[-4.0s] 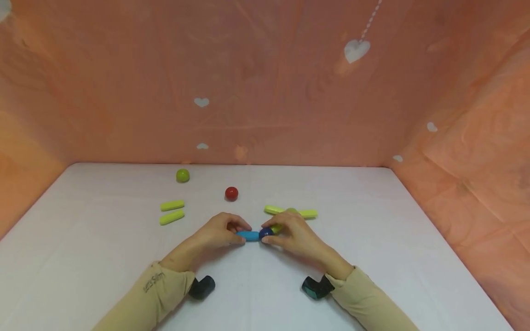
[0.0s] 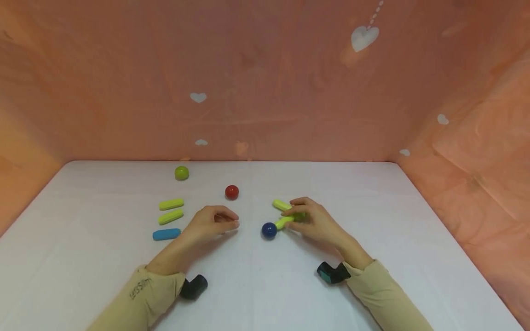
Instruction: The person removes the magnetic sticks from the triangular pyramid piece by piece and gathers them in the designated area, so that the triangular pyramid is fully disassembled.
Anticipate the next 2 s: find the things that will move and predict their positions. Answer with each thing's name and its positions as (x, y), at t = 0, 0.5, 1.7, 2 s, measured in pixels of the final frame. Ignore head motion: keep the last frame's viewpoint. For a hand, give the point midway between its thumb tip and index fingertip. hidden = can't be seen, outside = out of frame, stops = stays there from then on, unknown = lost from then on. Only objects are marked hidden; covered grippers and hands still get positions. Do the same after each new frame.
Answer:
dark blue ball: (269, 231) (258, 229) (256, 233) (256, 234)
green ball: (299, 215) (294, 222) (292, 227) (293, 229)
yellow-green magnetic stick: (284, 222) (276, 225) (275, 230) (275, 232)
left hand: (233, 223) (252, 225) (256, 233) (257, 236)
right hand: (282, 221) (276, 225) (274, 231) (276, 233)

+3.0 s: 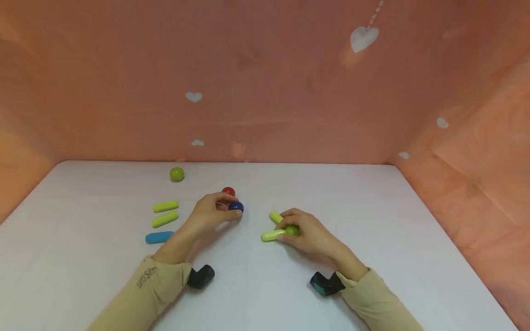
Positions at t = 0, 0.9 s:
dark blue ball: (236, 209) (255, 195)
left hand: (235, 208) (252, 193)

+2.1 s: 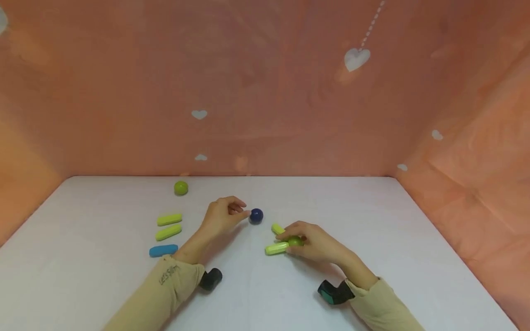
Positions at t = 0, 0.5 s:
dark blue ball: (256, 216) (269, 217)
left hand: (245, 210) (253, 224)

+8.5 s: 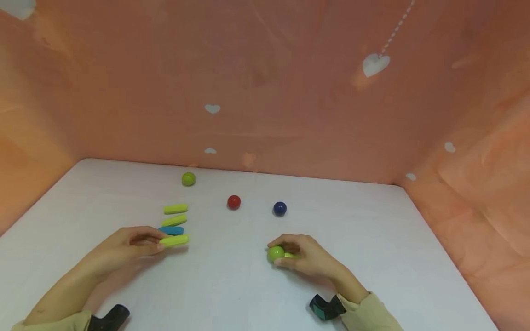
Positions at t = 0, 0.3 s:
yellow-green magnetic stick: (174, 241) (167, 251)

